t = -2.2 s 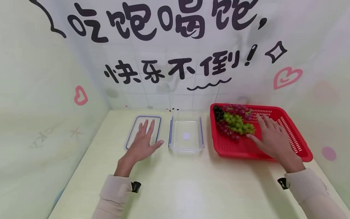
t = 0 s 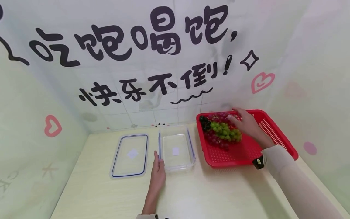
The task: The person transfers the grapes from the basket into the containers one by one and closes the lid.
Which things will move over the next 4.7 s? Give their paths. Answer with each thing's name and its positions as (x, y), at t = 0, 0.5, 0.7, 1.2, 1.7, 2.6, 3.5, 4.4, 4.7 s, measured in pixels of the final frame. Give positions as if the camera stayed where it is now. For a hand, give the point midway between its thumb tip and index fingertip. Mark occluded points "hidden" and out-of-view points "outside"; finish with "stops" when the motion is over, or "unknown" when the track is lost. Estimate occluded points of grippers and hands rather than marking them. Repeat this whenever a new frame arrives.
pinkish-red grape bunch: (220, 117) (220, 117) (220, 117) (220, 117) (222, 120) (222, 120) (225, 115) (220, 110) (216, 109)
right hand: (225, 113) (220, 116) (219, 115) (219, 117) (217, 121) (220, 123) (222, 119) (216, 111) (212, 109)

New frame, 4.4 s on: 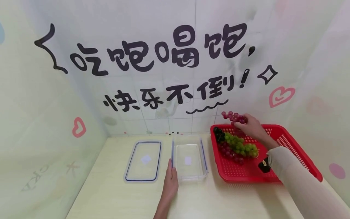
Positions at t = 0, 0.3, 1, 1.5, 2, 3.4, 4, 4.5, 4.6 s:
pinkish-red grape bunch: (236, 120) (231, 119) (217, 124) (209, 130) (202, 135) (187, 148) (184, 150) (180, 151) (180, 151)
right hand: (231, 122) (227, 120) (214, 123) (205, 130) (197, 134) (185, 145) (181, 147) stops

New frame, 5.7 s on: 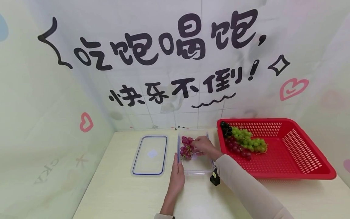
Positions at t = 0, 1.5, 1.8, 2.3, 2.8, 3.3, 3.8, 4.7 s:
right hand: (188, 143) (194, 130) (199, 126) (214, 119) (221, 120) (219, 124) stops

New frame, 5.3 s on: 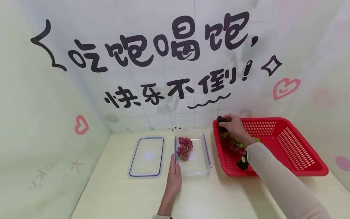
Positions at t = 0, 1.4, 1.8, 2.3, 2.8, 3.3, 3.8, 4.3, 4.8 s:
small black grape bunch: (222, 123) (210, 123) (205, 127) (200, 130) (197, 134) (195, 137) (193, 138) (193, 139) (197, 142)
right hand: (216, 121) (204, 119) (198, 124) (193, 126) (190, 131) (189, 133) (188, 134) (190, 135) (192, 133)

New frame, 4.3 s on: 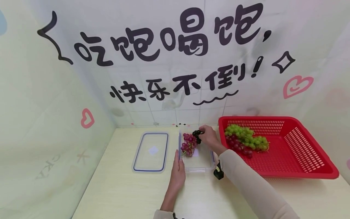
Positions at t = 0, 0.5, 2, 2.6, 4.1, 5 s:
right hand: (195, 132) (197, 130) (206, 119) (221, 115) (234, 127) (229, 133)

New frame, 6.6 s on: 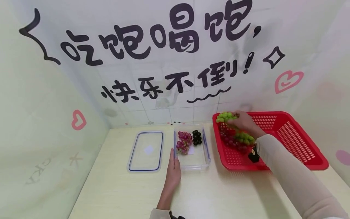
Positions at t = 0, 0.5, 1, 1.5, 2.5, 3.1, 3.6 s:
green grape bunch: (228, 119) (223, 117) (214, 117) (205, 121) (198, 129) (194, 134) (191, 139)
right hand: (223, 121) (219, 118) (210, 118) (202, 122) (193, 129) (190, 134) (187, 140)

